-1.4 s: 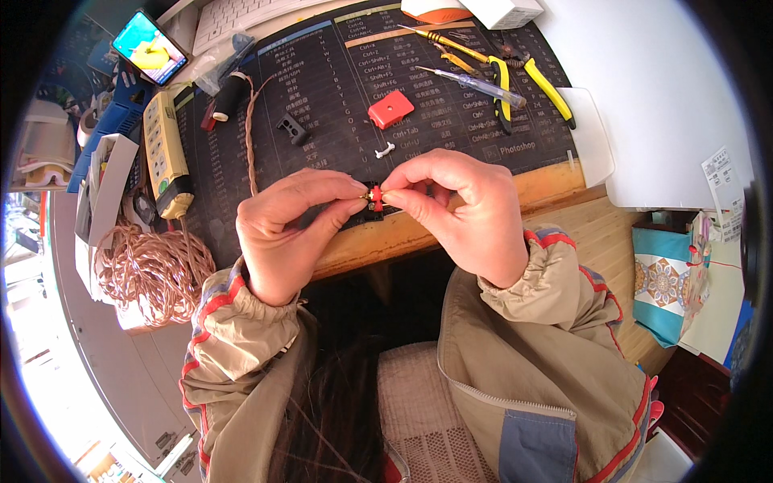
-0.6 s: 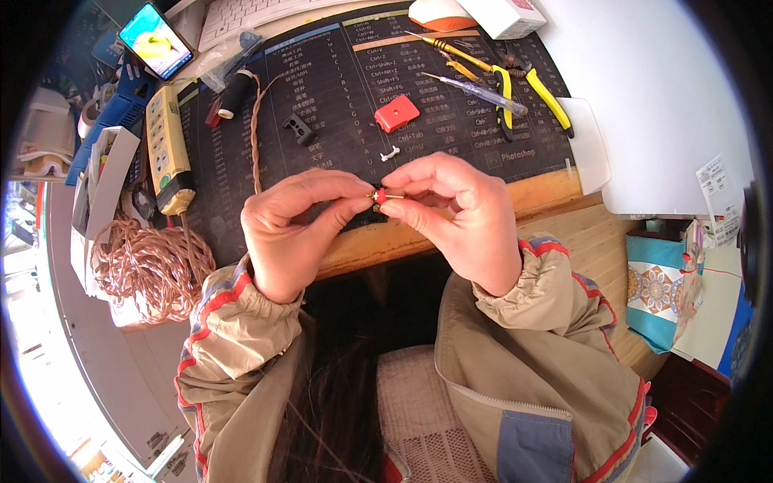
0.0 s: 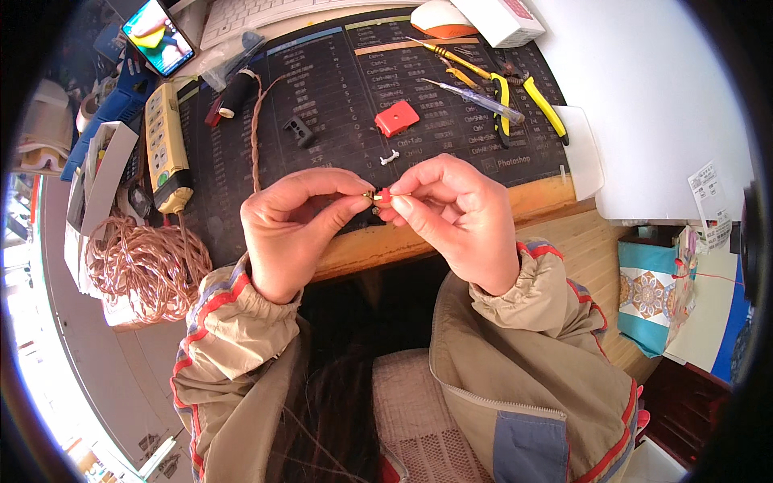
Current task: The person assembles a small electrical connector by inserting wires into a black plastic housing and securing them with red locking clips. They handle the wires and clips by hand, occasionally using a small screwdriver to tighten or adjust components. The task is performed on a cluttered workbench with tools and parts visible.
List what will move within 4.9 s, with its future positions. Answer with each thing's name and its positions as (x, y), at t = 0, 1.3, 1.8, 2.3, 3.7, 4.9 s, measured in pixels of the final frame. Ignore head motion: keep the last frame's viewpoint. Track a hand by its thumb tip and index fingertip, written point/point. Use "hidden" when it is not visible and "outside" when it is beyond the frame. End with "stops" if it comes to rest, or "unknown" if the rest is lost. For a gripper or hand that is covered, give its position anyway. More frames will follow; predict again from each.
brass plug pin with red holder: (384, 197) (376, 214) (382, 205) (381, 199) (382, 203) (386, 189)
small brass screw terminal: (370, 194) (368, 211) (373, 205) (372, 200) (373, 206) (375, 190)
left hand: (361, 205)/(360, 188) (367, 220)/(365, 188) (368, 212)/(366, 191) (366, 210)/(367, 188) (366, 213)/(365, 196) (370, 197)/(369, 175)
right hand: (396, 200)/(394, 191) (391, 214)/(385, 207) (395, 207)/(390, 197) (398, 204)/(393, 196) (395, 207)/(393, 195) (400, 195)/(390, 178)

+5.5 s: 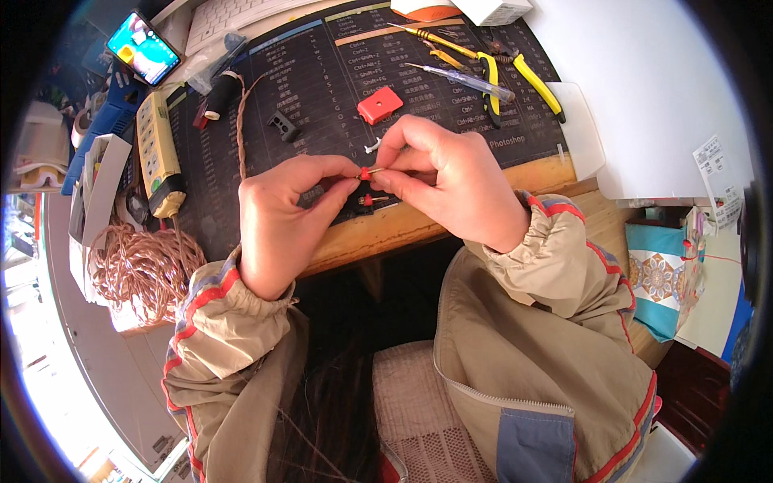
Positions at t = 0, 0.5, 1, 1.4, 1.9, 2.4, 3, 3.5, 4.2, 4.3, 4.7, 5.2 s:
brass plug pin with red holder: (366, 174) (364, 183) (362, 185) (362, 189) (364, 191) (367, 197) (362, 200) (363, 196) (375, 192) (377, 193) (374, 192) (370, 177)
small brass screw terminal: (359, 176) (357, 182) (356, 187) (356, 189) (357, 191) (359, 195) (357, 196) (356, 197) (357, 195) (357, 195) (357, 195) (351, 184)
left hand: (348, 184)/(352, 171) (347, 192)/(353, 179) (345, 195)/(347, 179) (342, 202)/(346, 185) (345, 201)/(348, 187) (347, 207)/(351, 193) (341, 210)/(349, 194) (344, 204)/(342, 194) (329, 231)/(322, 175) (333, 235)/(323, 175) (342, 230)/(329, 177) (351, 229)/(328, 196)
right hand: (383, 181)/(388, 165) (380, 184)/(380, 172) (381, 187)/(380, 179) (379, 190)/(375, 182) (385, 195)/(382, 185) (390, 200)/(380, 191) (388, 208)/(389, 199) (392, 199)/(382, 189) (402, 197)/(372, 189) (402, 194)/(371, 183) (393, 186)/(370, 176) (392, 171)/(381, 159)

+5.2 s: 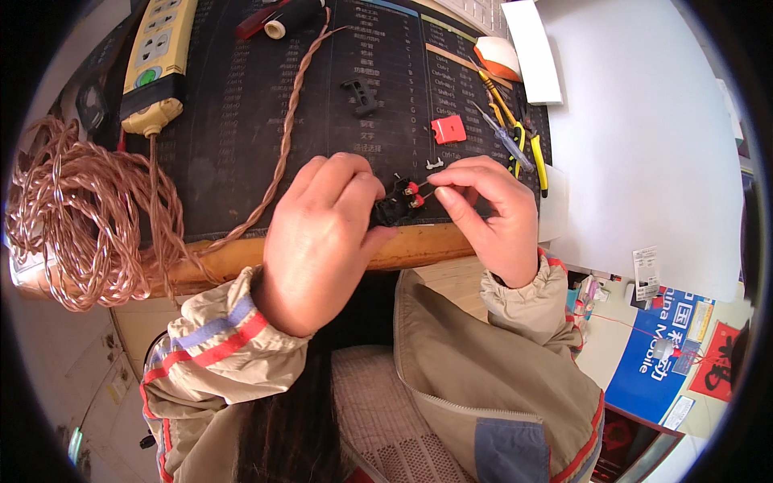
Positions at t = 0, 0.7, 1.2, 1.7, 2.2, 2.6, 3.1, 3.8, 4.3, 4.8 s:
brass plug pin with red holder: (414, 188) (410, 179) (401, 185) (401, 190) (401, 191) (400, 191) (397, 192) (395, 191) (392, 196) (392, 198)
black plastic plug housing: (394, 203) (397, 197) (396, 200) (395, 201) (396, 200) (402, 202) (413, 205) stops
left hand: (373, 232)/(375, 193) (380, 226)/(381, 181) (377, 223)/(379, 188) (371, 229)/(370, 191) (372, 229)/(371, 191) (374, 233)/(390, 195) (373, 200)/(385, 182) (372, 199)/(380, 184) (366, 204)/(376, 190) (364, 201)/(378, 175)
right hand: (439, 193)/(436, 178) (435, 170)/(430, 155) (415, 184)/(412, 175) (410, 188)/(409, 180) (411, 192)/(410, 182) (412, 196)/(414, 185) (407, 201)/(414, 187) (406, 199)/(418, 184) (403, 203)/(415, 191) (402, 203)/(413, 191)

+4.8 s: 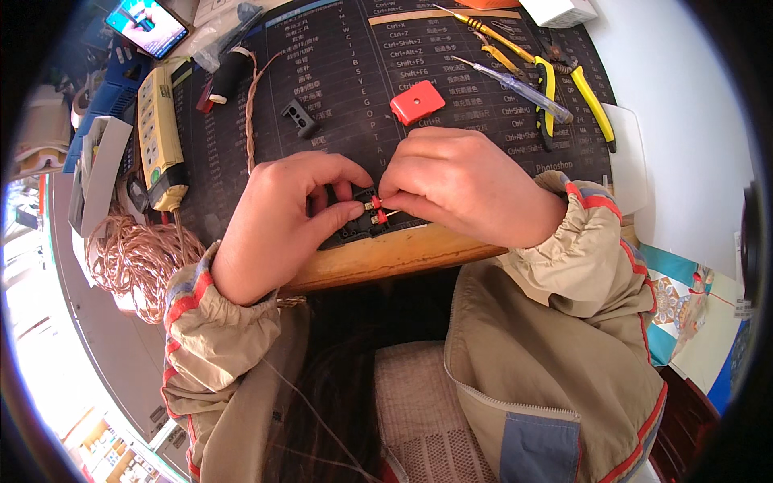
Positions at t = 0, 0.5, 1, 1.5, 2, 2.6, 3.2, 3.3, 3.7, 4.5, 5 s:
brass plug pin with red holder: (377, 203) (379, 207) (379, 205) (380, 213) (378, 219) (380, 222) (376, 202) (377, 195) (366, 186) stops
small brass screw terminal: (368, 205) (370, 208) (371, 207) (374, 213) (373, 219) (371, 225) (362, 218) (355, 211) (348, 192) (359, 196) (359, 193)
left hand: (351, 212)/(358, 183) (345, 213)/(364, 196) (354, 217)/(360, 202) (359, 221)/(358, 211) (355, 227)/(359, 214) (356, 236)/(360, 222) (350, 226)/(350, 210) (346, 219)/(344, 204) (338, 206)/(336, 185) (351, 208)/(349, 191) (353, 204)/(350, 186)
right hand: (396, 204)/(397, 191) (399, 207)/(399, 195) (398, 207)/(397, 194) (401, 215)/(399, 201) (403, 220)/(400, 208) (404, 218)/(408, 207) (397, 202)/(398, 191) (396, 196)/(397, 185) (392, 188)/(390, 180) stops

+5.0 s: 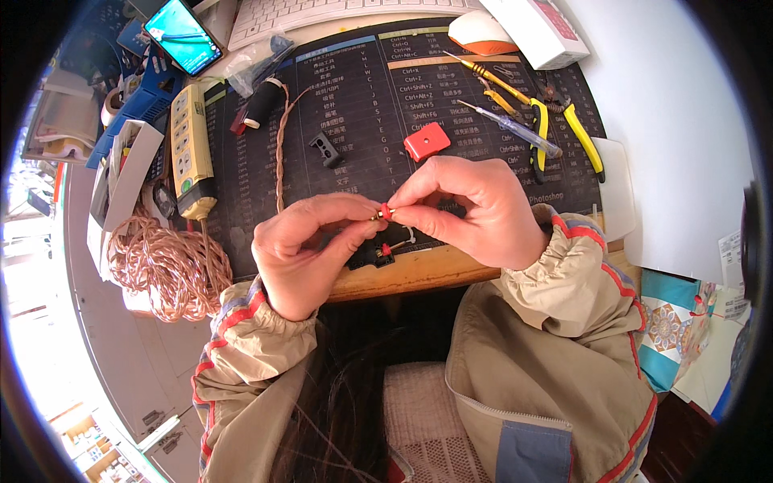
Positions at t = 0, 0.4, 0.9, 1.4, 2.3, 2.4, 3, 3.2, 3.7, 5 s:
small brass screw terminal: (376, 216) (377, 214) (376, 214) (375, 213) (374, 211) (375, 212) (375, 210) (372, 211) (371, 212) (358, 210)
left hand: (369, 227)/(368, 211) (368, 225)/(364, 209) (369, 225)/(366, 210) (359, 225)/(366, 216) (366, 218)/(366, 203) (366, 218)/(365, 205) (367, 221)/(368, 207) (370, 222)/(369, 205) (368, 222)/(366, 205) (363, 222)/(348, 198)
right hand: (402, 218)/(398, 208) (402, 211)/(396, 202) (404, 214)/(402, 208) (404, 221)/(406, 214) (397, 218)/(394, 196) (398, 217)/(400, 196) (399, 207)/(407, 192) (398, 212)/(406, 197) (397, 214)/(402, 200) (391, 213)/(391, 203)

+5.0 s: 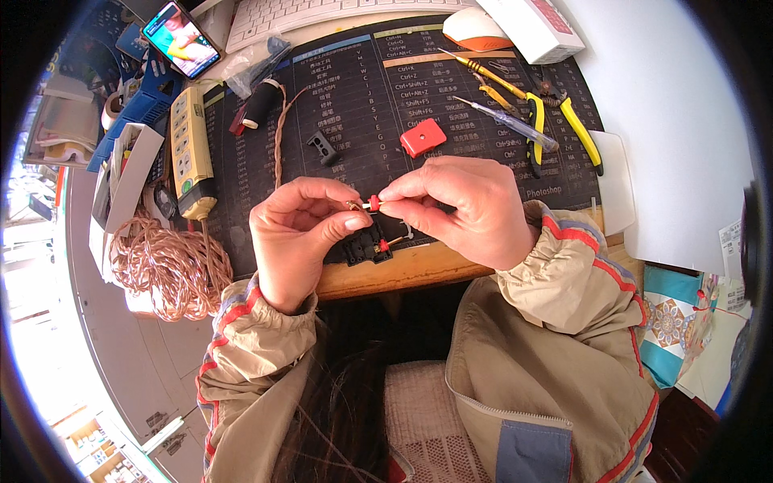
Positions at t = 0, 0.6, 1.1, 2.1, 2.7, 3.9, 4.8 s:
small brass screw terminal: (355, 206) (365, 205) (365, 205) hidden (360, 194) (366, 200) (349, 190)
left hand: (361, 218)/(345, 195) (363, 220)/(358, 195) (358, 212)/(358, 197) (359, 216)/(366, 205) (355, 202)/(357, 186) (358, 206)/(359, 190) (347, 200)/(345, 183)
right hand: (388, 209)/(388, 198) (395, 214)/(385, 199) (400, 219)/(386, 204) (396, 210)/(392, 205) (396, 201)/(381, 178) (395, 201)/(390, 189) (396, 200)/(395, 188)

